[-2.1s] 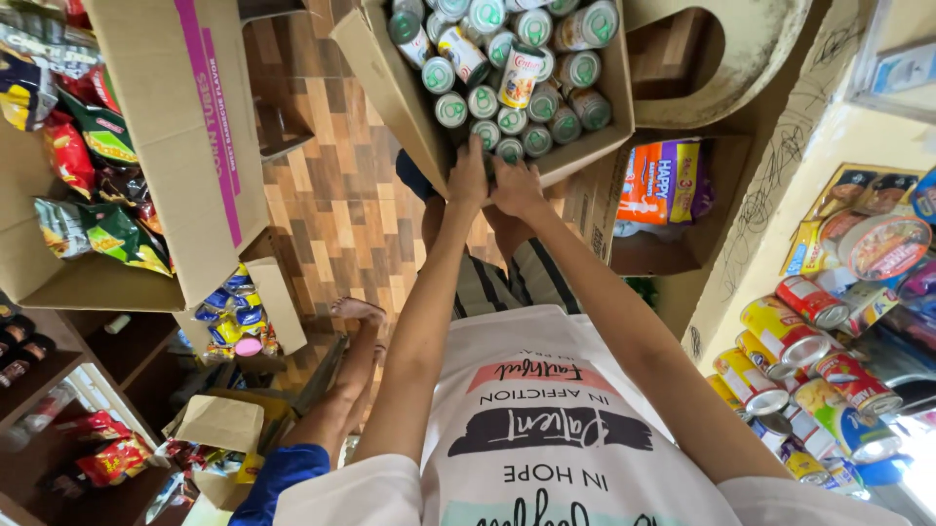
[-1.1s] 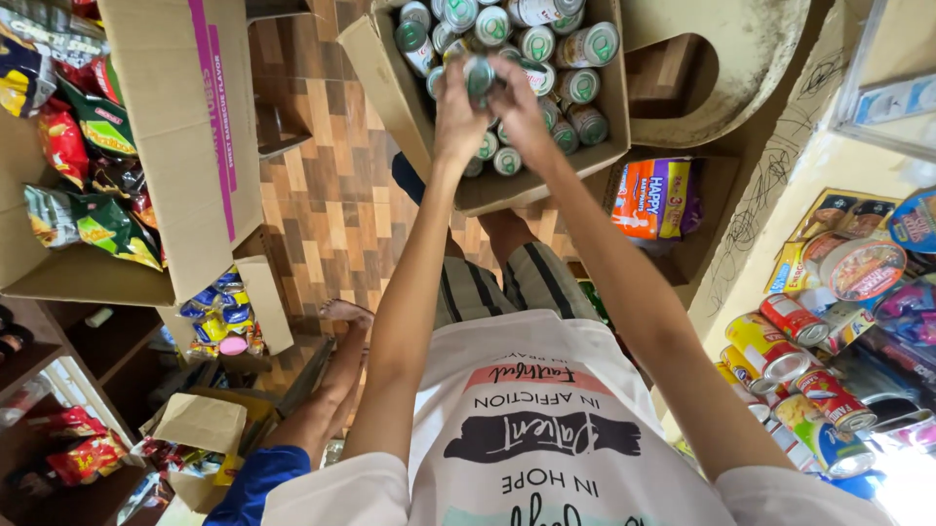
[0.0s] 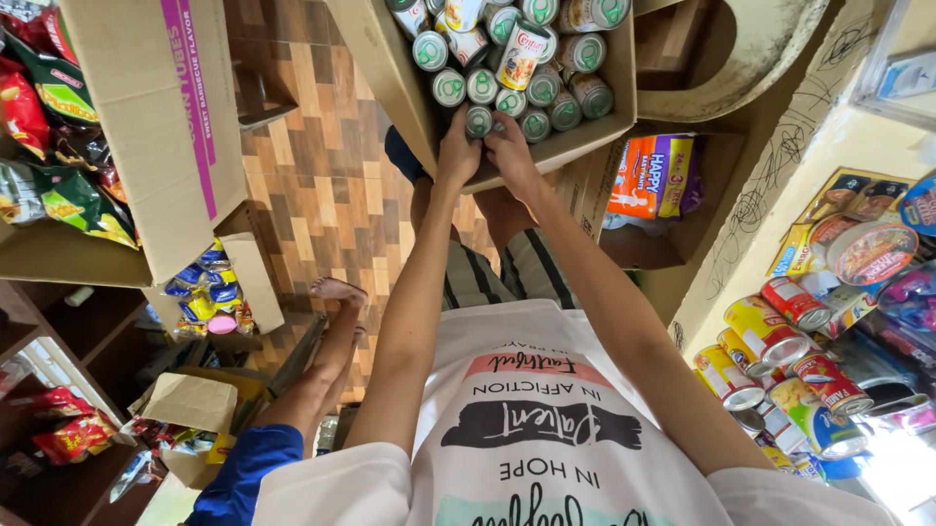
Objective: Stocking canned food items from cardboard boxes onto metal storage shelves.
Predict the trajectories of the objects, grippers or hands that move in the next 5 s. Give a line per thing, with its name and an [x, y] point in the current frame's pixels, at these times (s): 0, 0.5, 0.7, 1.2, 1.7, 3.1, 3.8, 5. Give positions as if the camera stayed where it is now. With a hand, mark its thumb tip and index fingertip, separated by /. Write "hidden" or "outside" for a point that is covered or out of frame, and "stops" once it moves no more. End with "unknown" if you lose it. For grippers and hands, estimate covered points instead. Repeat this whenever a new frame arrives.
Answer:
red Young's Town can: hidden hidden hidden hidden hidden hidden [503, 149] [139, 374]
white can with green pull-tab lid: [477, 123] [476, 130] [475, 112] [477, 44] [490, 57] [490, 57] [490, 57] hidden
left hand: [477, 136]/[466, 98] [474, 144]/[463, 120] [476, 127]/[464, 107] [472, 74]/[462, 30] [473, 133]/[475, 131] [479, 128]/[470, 118] [477, 173]/[481, 128] [168, 507]/[31, 380]
right hand: [488, 137]/[492, 110] [501, 144]/[498, 117] [504, 125]/[501, 99] [495, 73]/[490, 47] [474, 134]/[461, 130] [479, 127]/[470, 119] [492, 174]/[530, 122] [252, 391]/[205, 282]

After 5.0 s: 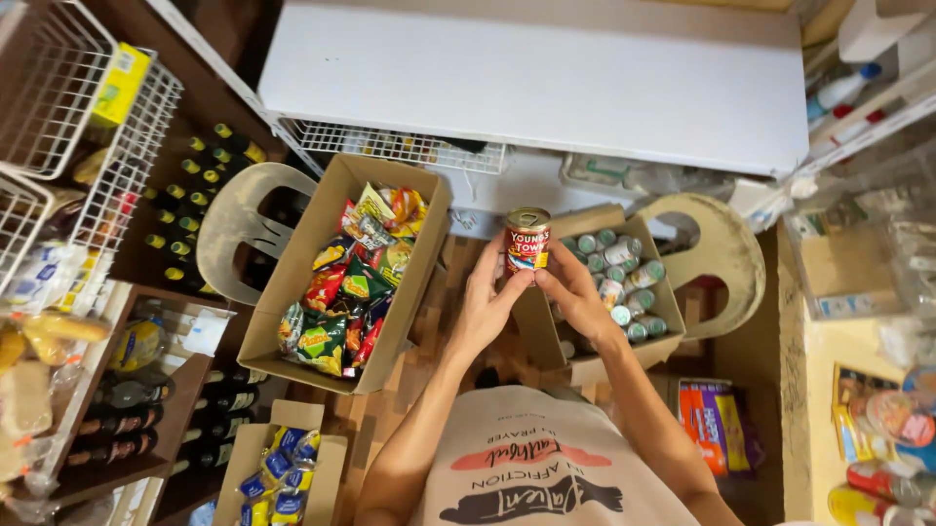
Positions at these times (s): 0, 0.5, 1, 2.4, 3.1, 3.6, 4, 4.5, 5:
red Young's Town can: [526, 241] [510, 217] [505, 111] outside outside outside outside outside outside
left hand: [529, 272]/[511, 229] [507, 254]/[479, 197] [502, 179]/[423, 52] outside outside outside outside outside outside
right hand: [537, 274]/[533, 239] [520, 257]/[520, 207] [512, 168]/[536, 46] outside outside outside outside outside outside

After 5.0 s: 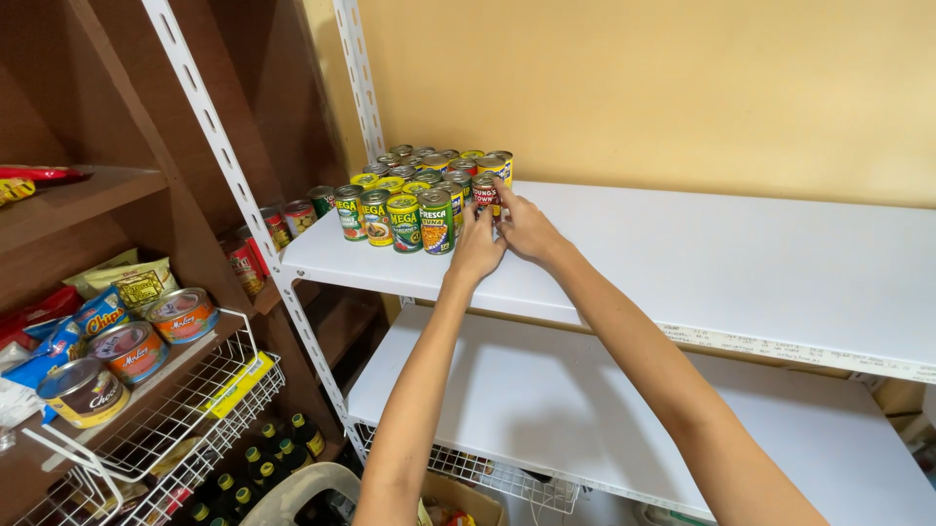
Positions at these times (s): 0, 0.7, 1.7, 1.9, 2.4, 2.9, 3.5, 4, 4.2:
left hand: [505, 236]/[493, 205] [503, 239]/[489, 211] [499, 237]/[496, 218] [497, 235]/[495, 212] [534, 239]/[535, 233] [716, 459]/[714, 441] outside outside outside
right hand: [503, 226]/[499, 177] [502, 232]/[496, 177] [498, 229]/[500, 184] [500, 229]/[497, 195] [546, 239]/[541, 229] [733, 456]/[720, 431] outside outside outside

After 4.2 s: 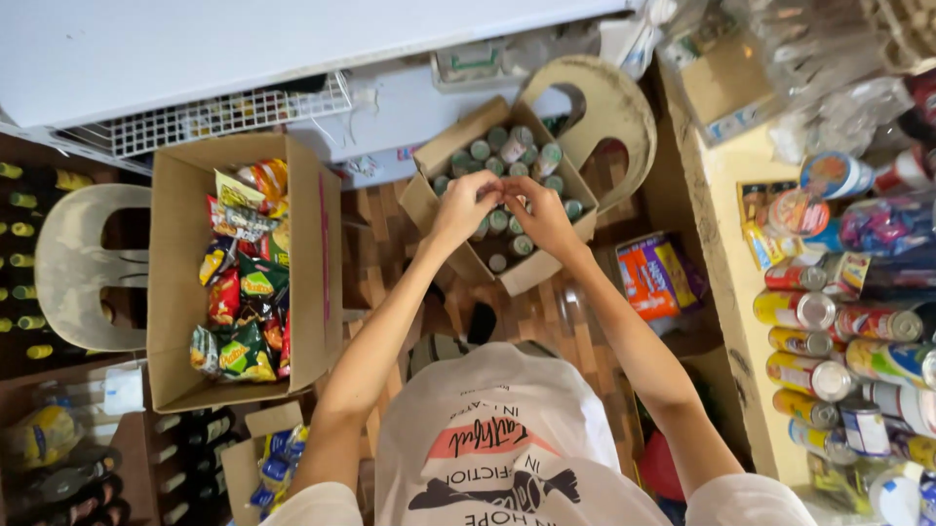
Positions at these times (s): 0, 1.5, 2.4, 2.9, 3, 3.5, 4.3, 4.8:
white can with green pull-tab lid: hidden [527, 261] [474, 214] [465, 215] stops
left hand: [499, 193]/[500, 189] [517, 269]/[518, 243] [485, 215]/[466, 198] [492, 231]/[477, 214] [501, 246]/[498, 235] [506, 268]/[500, 267] [490, 250]/[491, 242] [513, 257]/[497, 213]
right hand: [506, 197]/[503, 182] [533, 268]/[537, 245] [483, 215]/[487, 199] [505, 229]/[500, 222] [505, 245]/[501, 240] [517, 287]/[511, 274] [501, 253]/[500, 222] [517, 235]/[524, 210]

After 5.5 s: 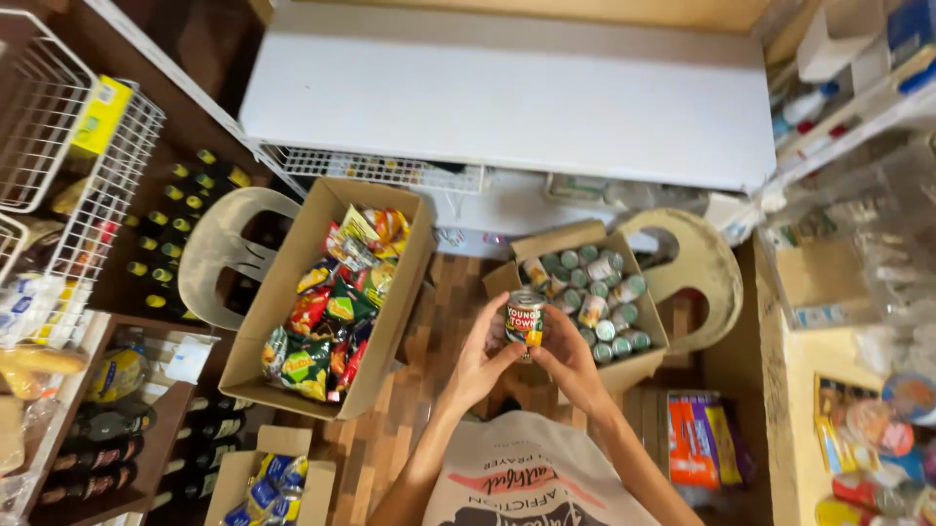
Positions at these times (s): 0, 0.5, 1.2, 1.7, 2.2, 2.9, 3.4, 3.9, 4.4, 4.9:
red and green Young's Town can: [524, 321] [453, 283] [352, 204] [329, 64] outside outside outside outside outside outside
left hand: [523, 348]/[505, 296] [457, 310]/[435, 261] [364, 242]/[322, 173] [344, 117]/[279, 23] outside outside outside outside outside outside
right hand: [533, 350]/[541, 303] [466, 310]/[474, 258] [371, 244]/[380, 166] [363, 124]/[367, 11] outside outside outside outside outside outside

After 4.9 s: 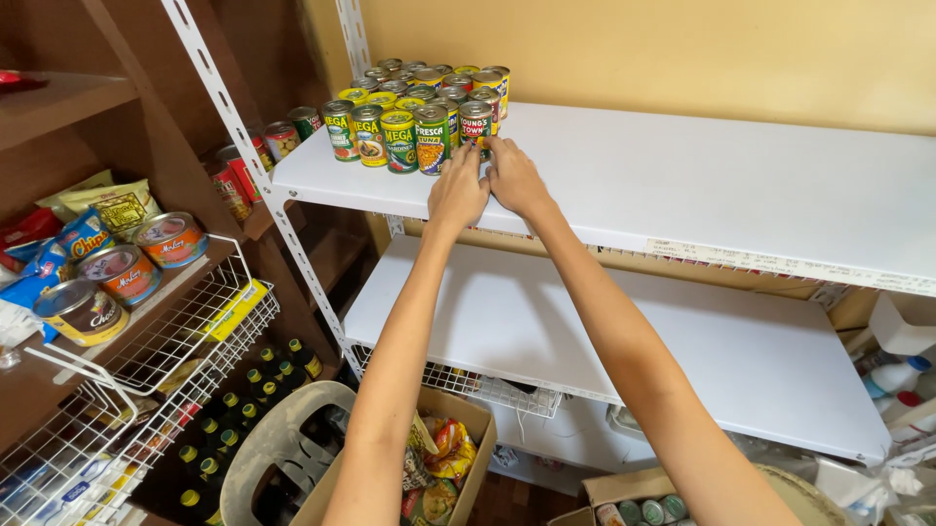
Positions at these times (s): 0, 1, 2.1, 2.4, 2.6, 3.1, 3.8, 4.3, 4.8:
left hand: [484, 178]/[474, 146] [488, 180]/[484, 160] [529, 170]/[526, 162] [628, 321]/[627, 307] [694, 428]/[695, 414] outside outside outside outside
right hand: [495, 167]/[486, 140] [497, 167]/[488, 139] [540, 175]/[544, 172] [645, 326]/[650, 318] [709, 434]/[712, 427] outside outside outside outside

